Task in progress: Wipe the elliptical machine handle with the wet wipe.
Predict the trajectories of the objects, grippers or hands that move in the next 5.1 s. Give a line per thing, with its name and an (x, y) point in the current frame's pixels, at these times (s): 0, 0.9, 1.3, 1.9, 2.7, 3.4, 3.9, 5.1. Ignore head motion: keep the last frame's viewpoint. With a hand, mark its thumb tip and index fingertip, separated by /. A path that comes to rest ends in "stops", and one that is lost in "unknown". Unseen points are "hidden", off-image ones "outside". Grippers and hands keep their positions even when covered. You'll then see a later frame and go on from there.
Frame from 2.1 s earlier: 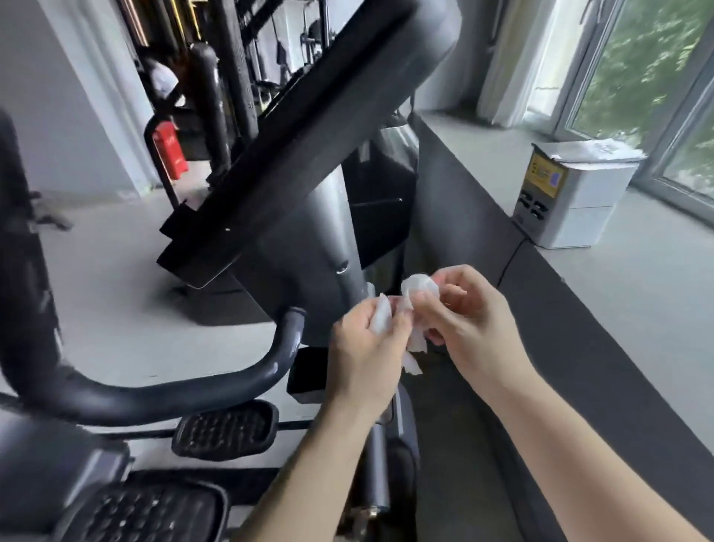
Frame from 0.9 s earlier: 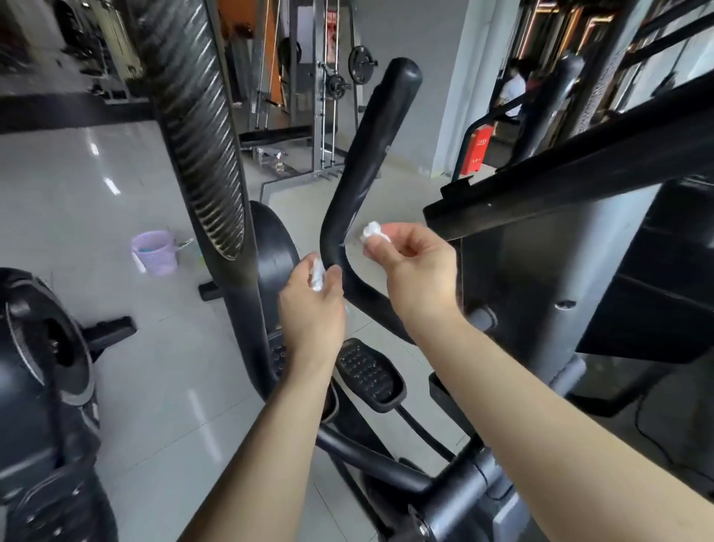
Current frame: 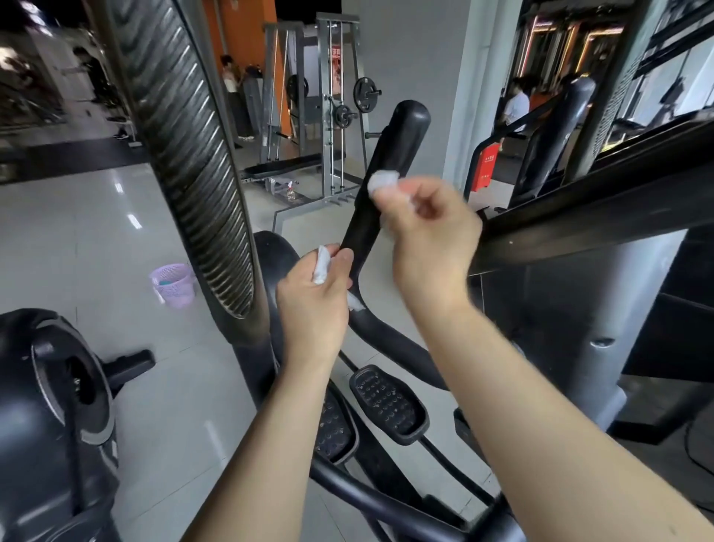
crumpled white wet wipe: (321, 265) (321, 270) (320, 269) (322, 271) (319, 307) stops
small white wet wipe piece: (384, 182) (425, 122) (414, 93) (412, 148) (378, 237) (354, 285) (380, 258) (364, 258)
left hand: (341, 253)/(353, 253) (342, 254)/(345, 251) (342, 254)/(345, 252) (343, 254)/(345, 249) (338, 294)/(343, 286) stops
right hand: (381, 191)/(393, 196) (430, 132)/(431, 138) (437, 129)/(439, 127) (418, 145)/(427, 142) (377, 237)/(380, 245) (361, 287)/(366, 296) (386, 256)/(391, 245) (349, 270)/(358, 280)

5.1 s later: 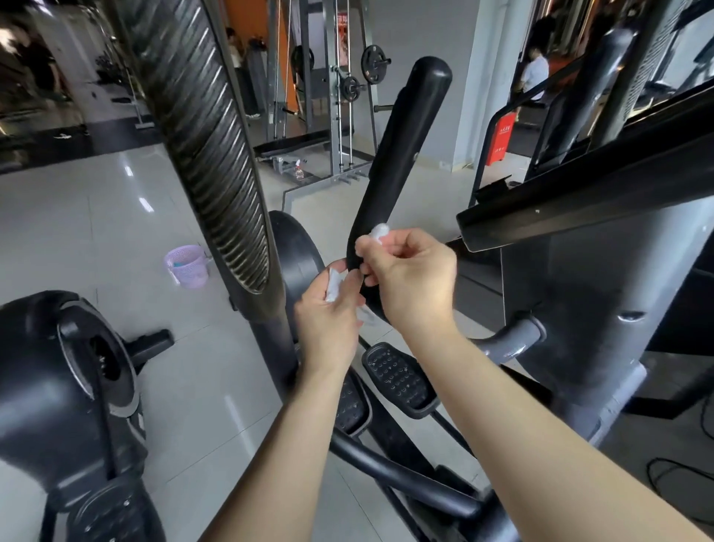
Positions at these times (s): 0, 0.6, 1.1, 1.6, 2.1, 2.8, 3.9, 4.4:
crumpled white wet wipe: (336, 285) (336, 296) (337, 299) (335, 299) (336, 304) (352, 315) (418, 331) (413, 334)
small white wet wipe piece: (379, 232) (394, 253) (399, 257) (379, 223) (371, 293) (425, 311) (501, 331) (481, 346)
left hand: (352, 271)/(357, 261) (356, 283)/(355, 270) (356, 285)/(354, 274) (353, 284)/(355, 274) (354, 288)/(358, 282) (373, 302)/(352, 281) (431, 332)/(434, 324) (431, 335)/(438, 316)
right hand: (363, 245)/(373, 256) (387, 263)/(392, 270) (406, 256)/(406, 270) (389, 235)/(383, 230) (376, 290)/(376, 297) (444, 309)/(435, 325) (532, 321)/(489, 322) (490, 357)/(478, 356)

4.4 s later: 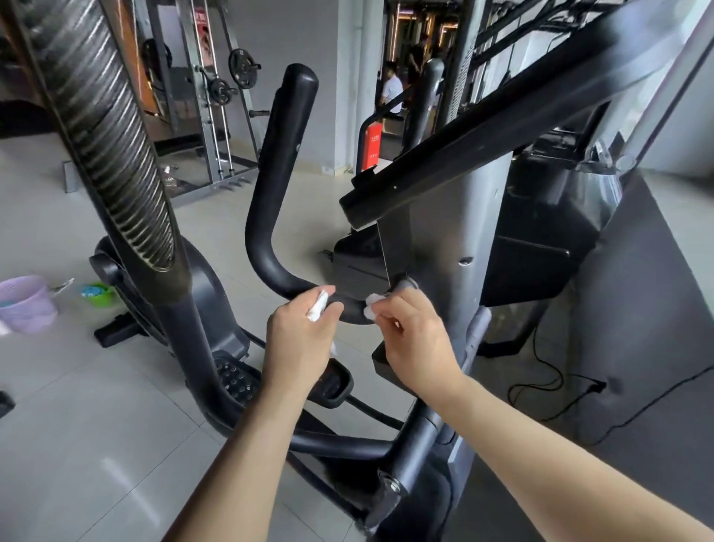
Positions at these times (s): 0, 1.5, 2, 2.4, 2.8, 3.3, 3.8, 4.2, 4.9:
crumpled white wet wipe: (318, 305) (319, 305) (319, 306) (317, 306) (318, 306) (318, 305) (320, 305) (344, 303) (340, 305)
small white wet wipe piece: (374, 305) (406, 320) (397, 300) (352, 297) (366, 307) (386, 320) (411, 313) (433, 307) (377, 296)
left hand: (333, 302)/(337, 287) (332, 303)/(340, 293) (335, 301)/(342, 290) (334, 304)/(341, 292) (336, 303)/(341, 290) (335, 304)/(342, 291) (333, 303)/(338, 297) (350, 311)/(332, 321) (351, 311)/(348, 324)
right hand: (381, 313)/(373, 313) (415, 320)/(411, 321) (398, 311)/(386, 305) (366, 295)/(355, 297) (392, 291)/(378, 297) (395, 287)/(383, 306) (396, 296)/(378, 309) (443, 285)/(419, 287) (393, 290)/(385, 291)

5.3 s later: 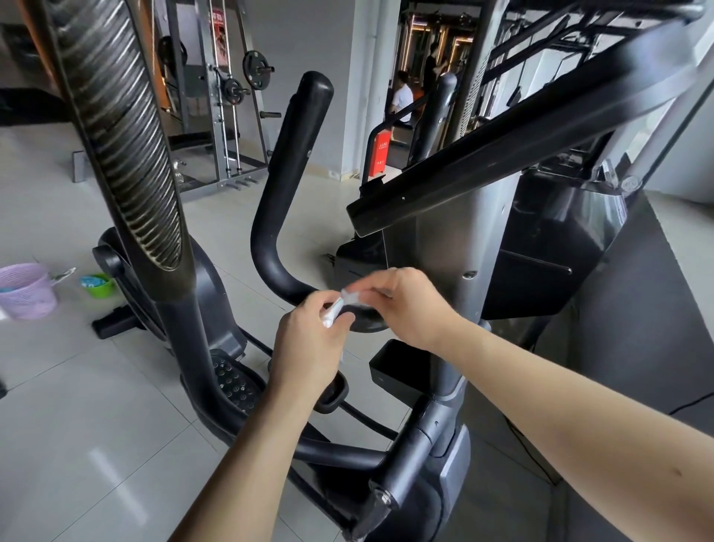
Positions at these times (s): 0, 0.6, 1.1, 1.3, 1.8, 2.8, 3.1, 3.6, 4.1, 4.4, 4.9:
crumpled white wet wipe: (332, 313) (330, 308) (328, 311) (328, 311) (327, 312) (328, 313) (341, 336) (366, 355) (368, 346) (352, 342) (316, 310)
small white wet wipe piece: (351, 297) (398, 295) (389, 291) (377, 302) (388, 318) (394, 328) (388, 337) (402, 349) (400, 335) hidden hidden
small white wet wipe piece: hidden hidden hidden hidden hidden hidden hidden hidden hidden (377, 377) (414, 312)
left hand: (346, 310)/(338, 296) (345, 312)/(341, 298) (347, 313)/(342, 297) (349, 313)/(342, 296) (346, 313)/(343, 297) (347, 312)/(344, 297) (367, 327)/(354, 303) (391, 350)/(394, 353) (382, 331)/(388, 331) (342, 315)/(348, 342) (332, 305)/(336, 288)
right hand: (365, 293)/(350, 292) (413, 288)/(393, 295) (427, 303)/(393, 294) (391, 323)/(375, 314) (394, 330)/(390, 326) (388, 336)/(385, 334) (393, 343)/(390, 342) (402, 362)/(406, 347) (371, 391)/(382, 385) (382, 387)/(383, 384) (423, 314)/(436, 323)

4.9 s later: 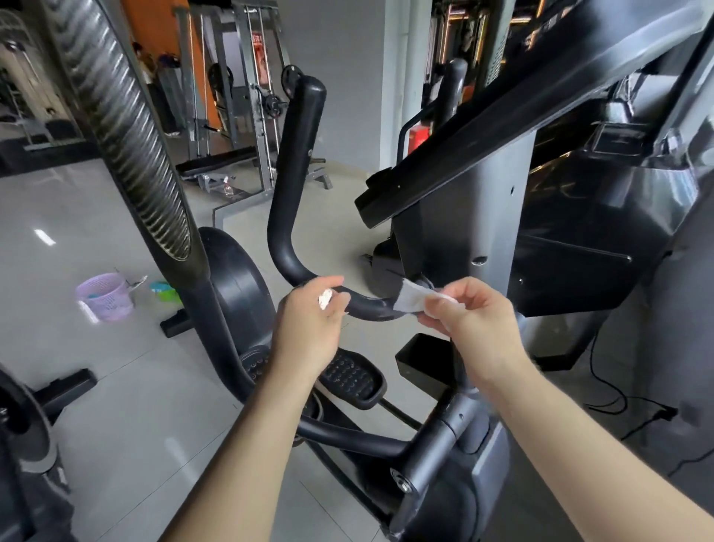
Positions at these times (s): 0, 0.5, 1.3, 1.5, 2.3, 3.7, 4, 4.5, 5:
small white wet wipe piece: (417, 297) hidden hidden hidden (419, 297) (405, 308) (406, 312) (371, 315) (380, 299)
left hand: (340, 293)/(345, 277) (351, 300)/(348, 284) stops
right hand: (428, 299)/(439, 308) (365, 311)/(359, 301) (415, 299)/(395, 297) (419, 287)/(406, 284) (429, 302)/(420, 296) (403, 326)/(395, 317) (408, 319)/(411, 312) (383, 323)/(371, 314) (399, 289)/(383, 299)

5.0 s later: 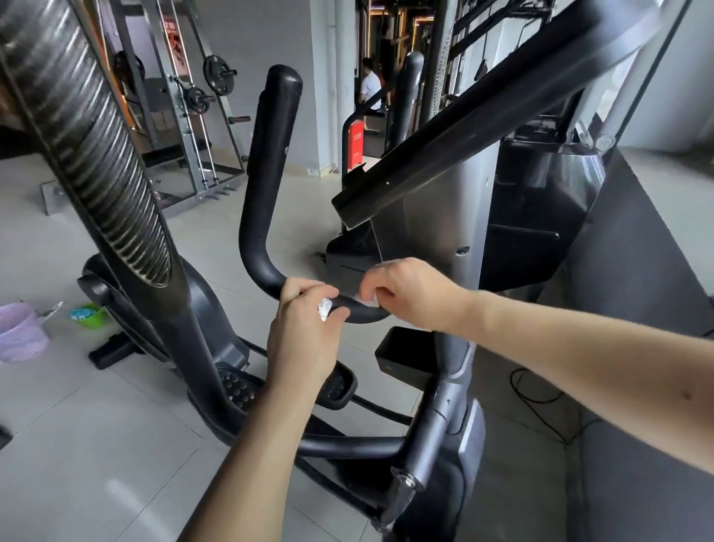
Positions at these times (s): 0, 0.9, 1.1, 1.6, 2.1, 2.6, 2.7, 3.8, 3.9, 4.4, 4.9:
crumpled white wet wipe: (325, 308) (333, 308) (350, 311) (355, 306) (352, 307) (351, 308) (351, 309) (323, 320) (317, 320) (374, 332) (498, 370)
small white wet wipe piece: (369, 301) hidden hidden (384, 279) (417, 289) (407, 300) (401, 306) (377, 303) (353, 298) (424, 316) (555, 392)
left hand: (341, 305)/(335, 292) (343, 304)/(337, 292) (357, 305)/(352, 290) (362, 303)/(364, 294) (361, 307)/(363, 299) (361, 306)/(362, 297) (361, 307)/(363, 296) (334, 318)/(336, 302) (327, 320)/(331, 302) (385, 330)/(390, 318) (519, 380)/(517, 373)
right hand: (387, 289)/(372, 300) (398, 279)/(379, 291) (400, 280)/(391, 285) (411, 292)/(390, 290) (420, 296)/(415, 294) (403, 308)/(399, 301) (393, 310)/(389, 303) (378, 301)/(376, 304) (359, 298)/(349, 302) (439, 313)/(422, 315) (559, 379)/(551, 377)

